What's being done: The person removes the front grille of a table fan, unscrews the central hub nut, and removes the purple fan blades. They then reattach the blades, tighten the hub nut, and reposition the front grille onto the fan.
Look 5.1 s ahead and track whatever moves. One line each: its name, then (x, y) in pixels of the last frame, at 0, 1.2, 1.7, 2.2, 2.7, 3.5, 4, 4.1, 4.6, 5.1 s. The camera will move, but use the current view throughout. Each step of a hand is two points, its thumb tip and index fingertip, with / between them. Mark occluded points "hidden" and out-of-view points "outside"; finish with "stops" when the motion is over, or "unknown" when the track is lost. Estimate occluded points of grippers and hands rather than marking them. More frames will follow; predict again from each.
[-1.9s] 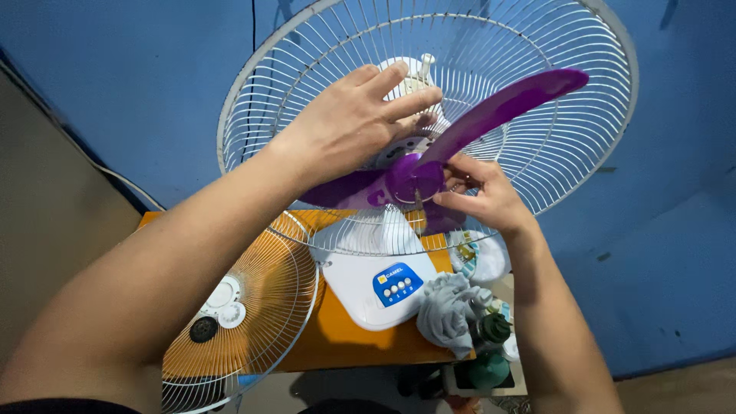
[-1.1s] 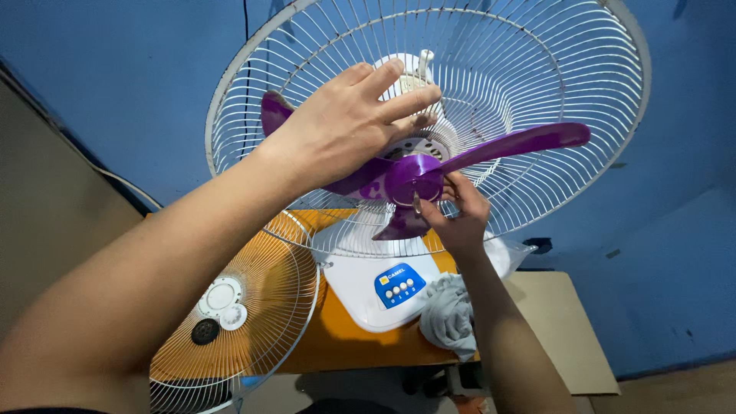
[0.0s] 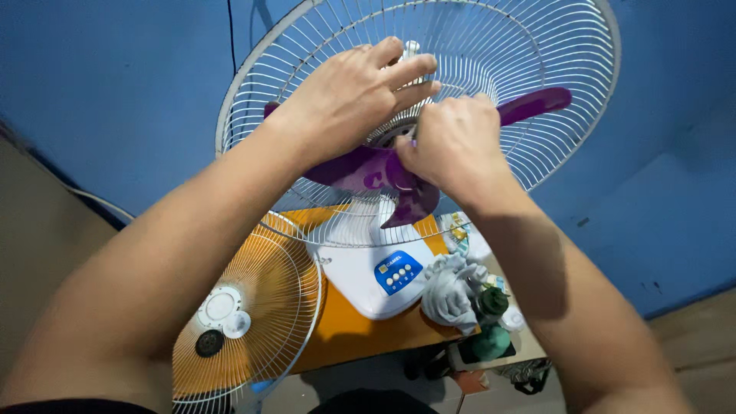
purple fan blade: (398, 168) (405, 168) (399, 167) (409, 170) (413, 170) (410, 165) (422, 167) (426, 167) (410, 175) (406, 177)
left hand: (397, 109)/(430, 86) (402, 107)/(425, 91) (408, 104)/(420, 90) (408, 114)/(429, 92) (387, 171)/(381, 148) (389, 194)/(396, 144) (404, 174)/(412, 139) (402, 187)/(412, 147) (368, 204)/(366, 201) (366, 205)/(372, 199)
right hand: (402, 140)/(437, 141) (403, 134)/(427, 133) (404, 135)/(434, 143) (421, 182)/(422, 165) (417, 181)/(422, 164) (415, 173)/(421, 165) (424, 180)/(418, 193) (427, 187)/(416, 189) (430, 183)/(428, 157) (429, 189)/(426, 147)

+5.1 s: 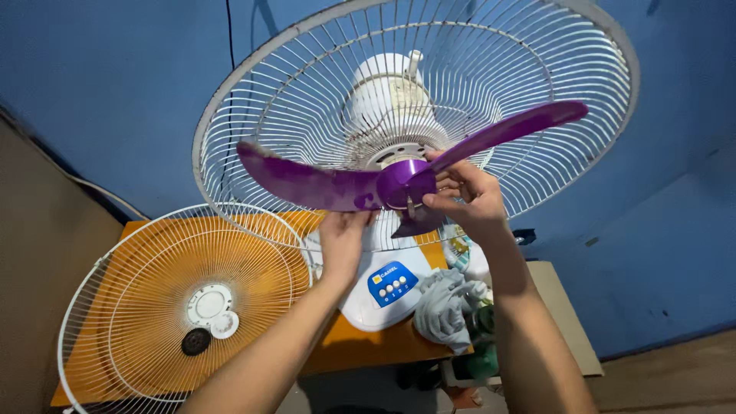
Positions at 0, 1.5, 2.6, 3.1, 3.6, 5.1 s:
white table fan with rear grille: (403, 136) (403, 136) (403, 136) (403, 136) (403, 136) (389, 142)
left hand: (363, 209)/(369, 204) (382, 200)/(391, 195) (412, 235)/(397, 198) (405, 214)/(403, 202) (400, 208)/(388, 204) (238, 126)/(239, 104)
right hand: (428, 200)/(430, 155) (423, 202)/(430, 161) (427, 213)/(433, 173) (422, 211)/(439, 176) (420, 203)/(421, 195) (417, 210)/(418, 203)

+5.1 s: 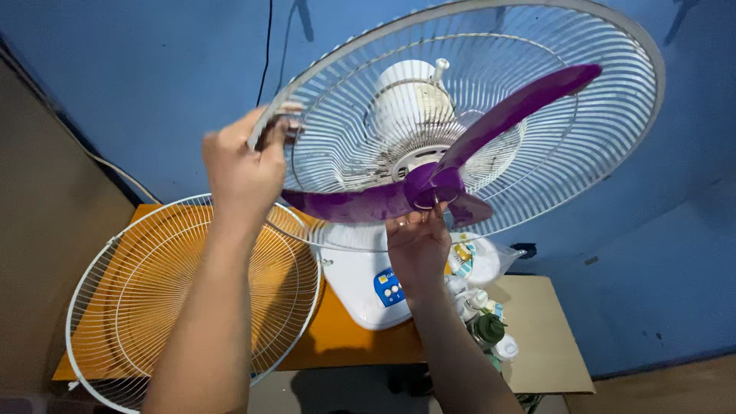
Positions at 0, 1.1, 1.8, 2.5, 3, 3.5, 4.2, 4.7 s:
purple fan blade: (432, 186) (421, 184) (409, 183) (418, 184) (423, 178) stops
left hand: (283, 116)/(287, 95) (293, 122)/(301, 101) (292, 126)/(304, 98) (297, 112)/(307, 92) (289, 84)/(295, 59) (262, 110)/(265, 90) (263, 188)/(266, 177) (260, 146)/(263, 134)
right hand: (435, 211)/(437, 203) (405, 191)/(471, 164) (414, 182)/(463, 163) (418, 172)/(449, 170) (539, 187)/(578, 193) (562, 167)/(556, 173) (611, 94)/(602, 104) (619, 91)/(608, 99)

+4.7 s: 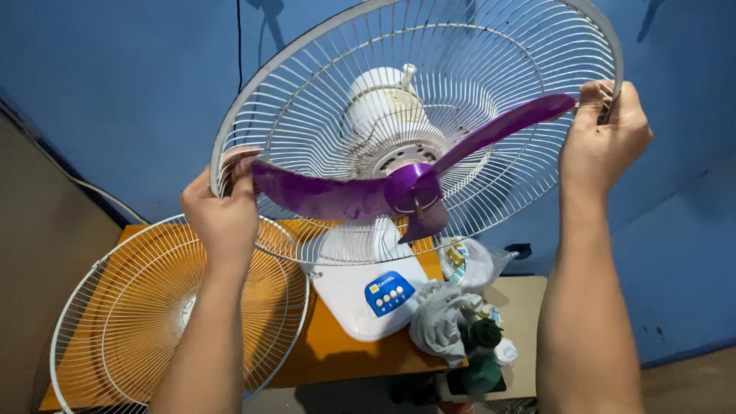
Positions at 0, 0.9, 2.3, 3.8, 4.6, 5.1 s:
white table fan with rear grille: (403, 140) (392, 135) (378, 137) (391, 143) (398, 140) (398, 135)
left hand: (246, 163)/(249, 151) (233, 128)/(236, 122) (214, 144)/(219, 134) (252, 74)/(264, 60) (284, 43)/(295, 30) (301, 33)/(312, 18)
right hand: (594, 86)/(583, 94) (480, 240)/(484, 238) (411, 287)/(423, 271) (422, 188)/(410, 173) (416, 189)/(407, 176) (416, 188)/(407, 175)

